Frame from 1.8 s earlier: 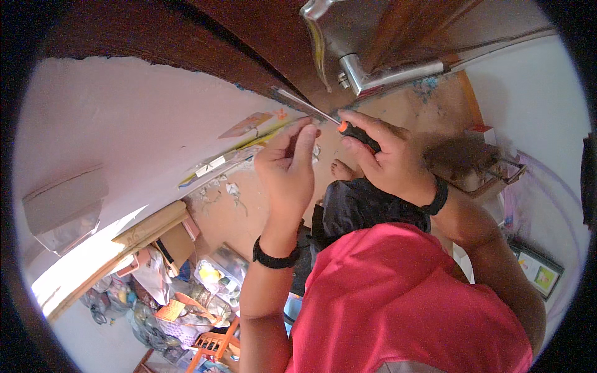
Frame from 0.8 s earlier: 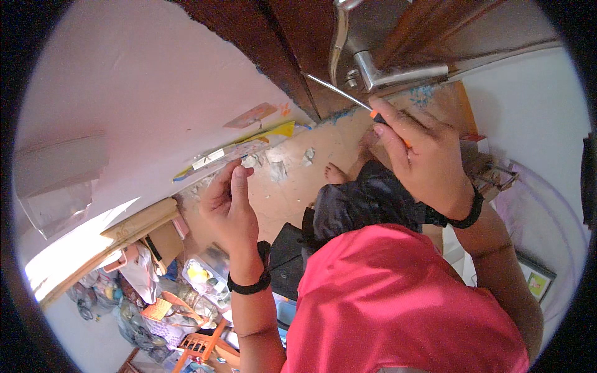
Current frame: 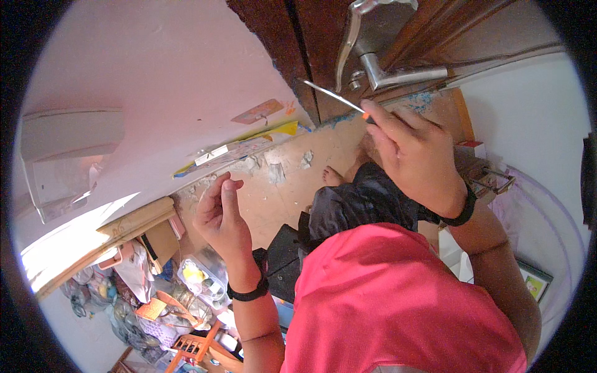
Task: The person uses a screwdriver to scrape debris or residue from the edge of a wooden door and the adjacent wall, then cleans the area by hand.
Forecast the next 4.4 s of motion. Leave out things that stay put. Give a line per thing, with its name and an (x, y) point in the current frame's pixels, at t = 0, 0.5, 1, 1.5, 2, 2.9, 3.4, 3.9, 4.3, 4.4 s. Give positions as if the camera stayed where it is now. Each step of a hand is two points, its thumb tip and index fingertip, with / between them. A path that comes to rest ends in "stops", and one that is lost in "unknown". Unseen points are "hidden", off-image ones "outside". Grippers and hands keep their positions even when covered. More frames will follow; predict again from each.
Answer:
screwdriver with black and orange handle: (360, 111) (355, 112) (354, 110) (369, 104) (366, 100) (352, 114) (342, 117) (327, 117) (315, 125) (309, 120)
left hand: (227, 183)/(228, 174) (230, 181)/(229, 173) (233, 179)/(232, 170) (238, 175)/(238, 165) (235, 180)/(235, 170) (241, 178)/(242, 168) (243, 180)/(241, 172) (243, 179)/(242, 168) (260, 167)/(258, 158) (267, 161)/(264, 150)
right hand: (380, 130)/(373, 106) (378, 133)/(371, 106) (376, 138)/(370, 107) (394, 127)/(385, 99) (392, 127)/(384, 96) (366, 136)/(363, 112) (355, 139)/(351, 111) (338, 140)/(337, 109) (321, 146)/(325, 109) (319, 148)/(323, 109)

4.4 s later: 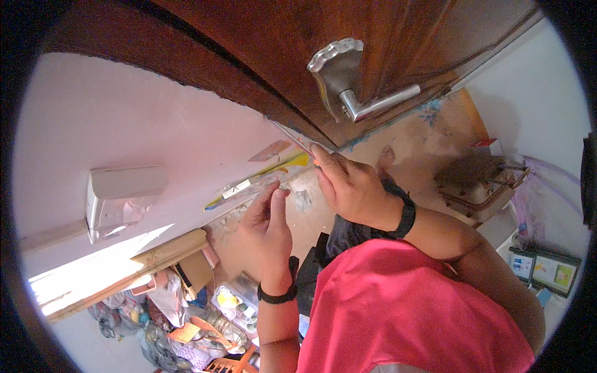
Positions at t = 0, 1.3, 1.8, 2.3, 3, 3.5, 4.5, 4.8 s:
screwdriver with black and orange handle: (309, 154) (308, 158) (318, 158) (321, 153) (325, 149) (324, 150) (328, 158) (331, 157)
left hand: (279, 191)/(277, 183) (311, 166)/(315, 163) (322, 166)/(323, 166) (325, 160)/(326, 159) (329, 157)/(329, 155) (331, 159)/(330, 157) (332, 164)/(334, 164) (332, 163)/(332, 163)
right hand: (321, 176)/(317, 143) (322, 183)/(317, 151) (328, 182)/(325, 154) (332, 176)/(326, 148) (333, 171)/(327, 142) (335, 172)/(328, 143) (338, 174)/(332, 153) (341, 177)/(336, 164)

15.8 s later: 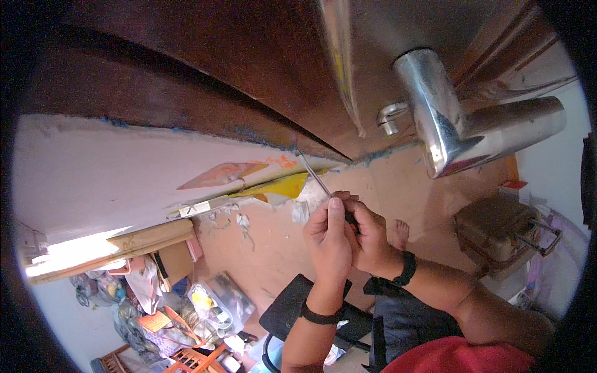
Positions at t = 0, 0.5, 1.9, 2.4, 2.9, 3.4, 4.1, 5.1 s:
screwdriver with black and orange handle: (328, 194) (327, 191) (411, 216) (414, 216) (412, 219) (394, 216) (342, 195) (349, 196)
left hand: (335, 200)/(348, 196) (333, 200)/(348, 197) (296, 158)/(304, 156) (285, 155)/(289, 152) (284, 159)/(283, 156) (274, 180)/(282, 173) (330, 191)/(337, 180) (339, 194)/(347, 184)
right hand: (336, 223)/(337, 200) (337, 222)/(337, 197) (416, 232)/(416, 219) (420, 231)/(420, 219) (417, 235)/(417, 223) (399, 229)/(397, 215) (349, 217)/(347, 196) (353, 219)/(351, 195)

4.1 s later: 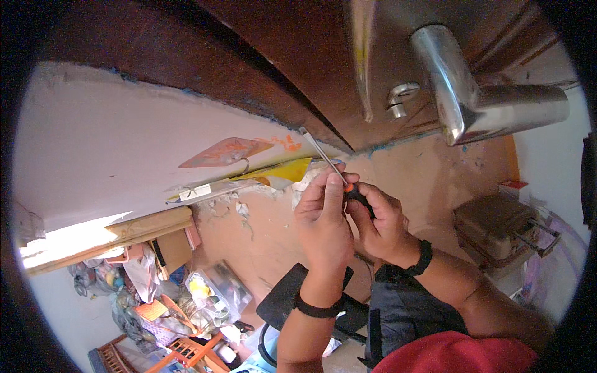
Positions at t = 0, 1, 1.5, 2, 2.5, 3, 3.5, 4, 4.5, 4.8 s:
screwdriver with black and orange handle: (345, 182) (352, 184) (345, 184) (348, 185) (362, 182) (360, 182) (358, 183) (344, 183) (341, 183) (336, 185)
left hand: (333, 178)/(340, 167) (342, 181)/(351, 171) (336, 179)/(344, 168) (339, 180)/(347, 169) (347, 179)/(356, 168) (345, 178)/(356, 166) (346, 179)/(355, 168) (335, 179)/(343, 170) (332, 179)/(339, 171) (329, 182)/(336, 173)
right hand: (351, 204)/(350, 183) (355, 207)/(354, 182) (353, 209)/(353, 183) (357, 208)/(357, 182) (369, 206)/(371, 176) (370, 206)/(374, 176) (368, 206)/(370, 178) (350, 205)/(350, 180) (348, 203)/(345, 179) (343, 205)/(341, 181)

